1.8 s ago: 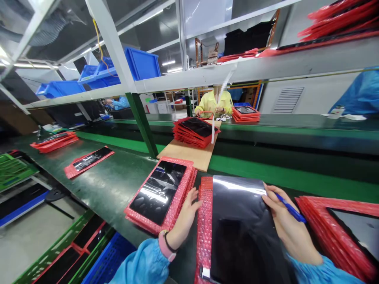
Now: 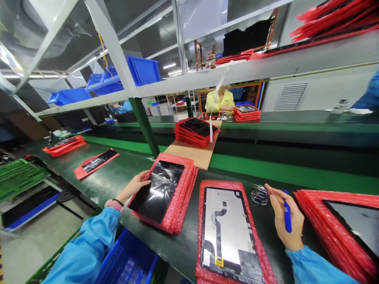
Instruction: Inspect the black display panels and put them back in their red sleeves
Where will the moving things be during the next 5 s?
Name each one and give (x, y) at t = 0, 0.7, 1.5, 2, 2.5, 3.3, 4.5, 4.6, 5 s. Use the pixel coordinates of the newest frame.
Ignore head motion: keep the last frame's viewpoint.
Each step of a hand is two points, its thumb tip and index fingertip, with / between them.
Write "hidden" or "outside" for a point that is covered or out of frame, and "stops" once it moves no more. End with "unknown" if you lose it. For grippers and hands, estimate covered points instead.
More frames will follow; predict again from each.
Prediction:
black display panel: (229, 233) (229, 233) (230, 224) (230, 180) (247, 177) (251, 168) (222, 176) (223, 177) (232, 191)
blue pen: (287, 212) (275, 260) (315, 263) (326, 236) (314, 199) hidden (349, 233) (345, 230) (311, 224)
left hand: (152, 181)/(152, 171) (207, 217)/(208, 208) (222, 213)/(219, 196) (217, 181)/(215, 176) (248, 212)/(264, 208) (200, 153)/(201, 152) (179, 152)/(180, 154) (180, 151)/(181, 154) (191, 156)/(201, 162)
right hand: (271, 197)/(270, 191) (241, 241)/(254, 258) (267, 225)/(268, 236) (285, 198)/(273, 187) (288, 185)/(265, 171) unknown

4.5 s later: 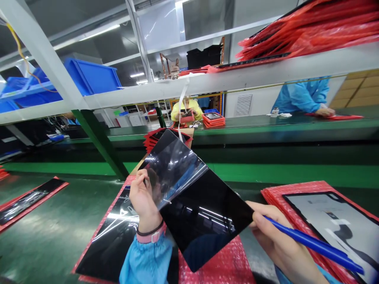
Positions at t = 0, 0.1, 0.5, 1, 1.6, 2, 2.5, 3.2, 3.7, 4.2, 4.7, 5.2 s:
black display panel: (194, 199) (195, 199) (206, 219) (205, 216) (215, 218) (237, 216) (241, 215) (232, 215) (231, 225) (230, 228) (233, 233) (216, 257)
blue pen: (314, 244) (309, 239) (284, 243) (249, 221) (289, 228) (311, 211) (296, 203) (287, 198) (284, 195) (285, 199) (285, 204) (242, 219)
left hand: (143, 175)/(144, 178) (144, 175)/(146, 178) (156, 181)/(169, 186) (162, 186)/(172, 191) (177, 204)/(186, 213) (206, 222)/(159, 191) (218, 231)/(210, 204) (185, 201)/(193, 171) (179, 182)/(186, 164) (181, 180)/(187, 164) (183, 182)/(189, 165) (178, 234)/(173, 216)
right hand: (253, 214)/(240, 207) (249, 214)/(238, 210) (225, 210)/(222, 216) (221, 219)/(246, 180) (251, 224)/(251, 230) (268, 199)/(292, 205) (263, 188)/(278, 187) (256, 184)/(268, 183) (263, 184)/(273, 183) unknown

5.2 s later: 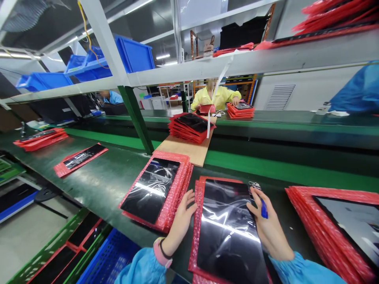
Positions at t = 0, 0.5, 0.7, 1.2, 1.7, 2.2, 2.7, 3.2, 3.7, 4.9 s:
black display panel: (230, 230) (224, 234) (224, 234) (226, 231) (187, 208) (153, 187) stops
black display panel: hidden hidden hidden hidden (228, 234) (228, 234) (228, 234) (228, 234) (234, 215) (262, 171)
red bubble sleeve: (225, 230) (225, 230) (225, 230) (225, 228) (185, 207) (154, 186) stops
blue pen: (262, 206) (252, 217) (269, 192) (272, 192) (279, 200) (285, 253) (267, 257) (270, 250) (315, 260) (333, 197)
left hand: (198, 204)/(193, 190) (204, 223)/(197, 218) (207, 226)/(197, 217) (207, 212)/(203, 210) (175, 191)/(176, 176) (142, 173)/(139, 164) (201, 225)/(202, 211) (207, 213)/(205, 206) (216, 202)/(213, 182) (233, 179)/(256, 176)
right hand: (249, 200)/(254, 189) (244, 204)/(249, 193) (261, 184)/(265, 178) (262, 182)/(261, 179) (270, 187)/(270, 184) (261, 221)/(253, 219) (236, 243)/(249, 257) (239, 236)/(250, 252) (281, 216)/(269, 210) (309, 173)/(268, 158)

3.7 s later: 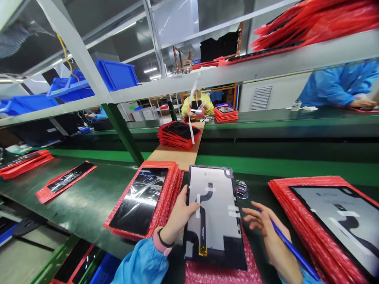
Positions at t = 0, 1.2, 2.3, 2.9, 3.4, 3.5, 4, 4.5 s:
black display panel: (213, 215) (227, 169) (215, 158) (197, 148) (193, 148) (195, 149) (199, 150) (194, 156)
blue pen: (290, 245) (283, 184) (293, 196) (263, 201) (249, 194) (247, 193) (270, 208) (242, 189)
left hand: (201, 204)/(198, 186) (211, 180)/(228, 174) (178, 158)/(180, 158) (168, 159)/(171, 161) (176, 180)/(180, 183) (169, 173)/(173, 175) (162, 162)/(167, 164) (183, 188)/(187, 189)
right hand: (259, 209)/(251, 205) (263, 166)/(238, 157) (260, 171)/(255, 156) (230, 182)/(240, 155) unknown

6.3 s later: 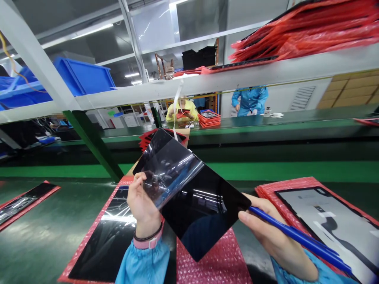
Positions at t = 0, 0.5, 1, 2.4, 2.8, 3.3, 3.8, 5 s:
black display panel: (189, 192) (197, 205) (204, 217) (229, 214) (225, 214) (220, 217) (221, 223) (209, 259)
blue pen: (299, 238) (292, 227) (266, 238) (287, 201) (280, 197) (270, 188) (277, 191) (248, 204)
left hand: (140, 177)/(142, 179) (150, 175)/(154, 180) (159, 183)/(175, 189) (207, 221)/(168, 188) (208, 223)/(195, 188) (176, 191)/(181, 169) (178, 182)/(182, 166) (186, 220)/(176, 203)
right hand: (239, 209)/(229, 197) (235, 204)/(228, 207) (221, 216)/(220, 180) (254, 189)/(266, 183) (251, 185)/(262, 178) (254, 186)/(257, 177) (252, 180)/(254, 173) (236, 194)/(241, 189)

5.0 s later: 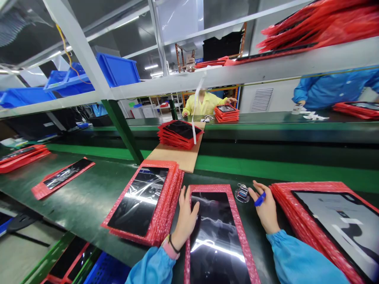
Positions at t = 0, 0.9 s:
black display panel: (217, 238) (181, 225)
red bubble sleeve: (219, 235) (180, 225)
blue pen: (261, 199) (253, 248)
left hand: (198, 203)/(189, 188) (173, 198)/(174, 179)
right hand: (249, 188)/(254, 184) (240, 234)/(236, 222)

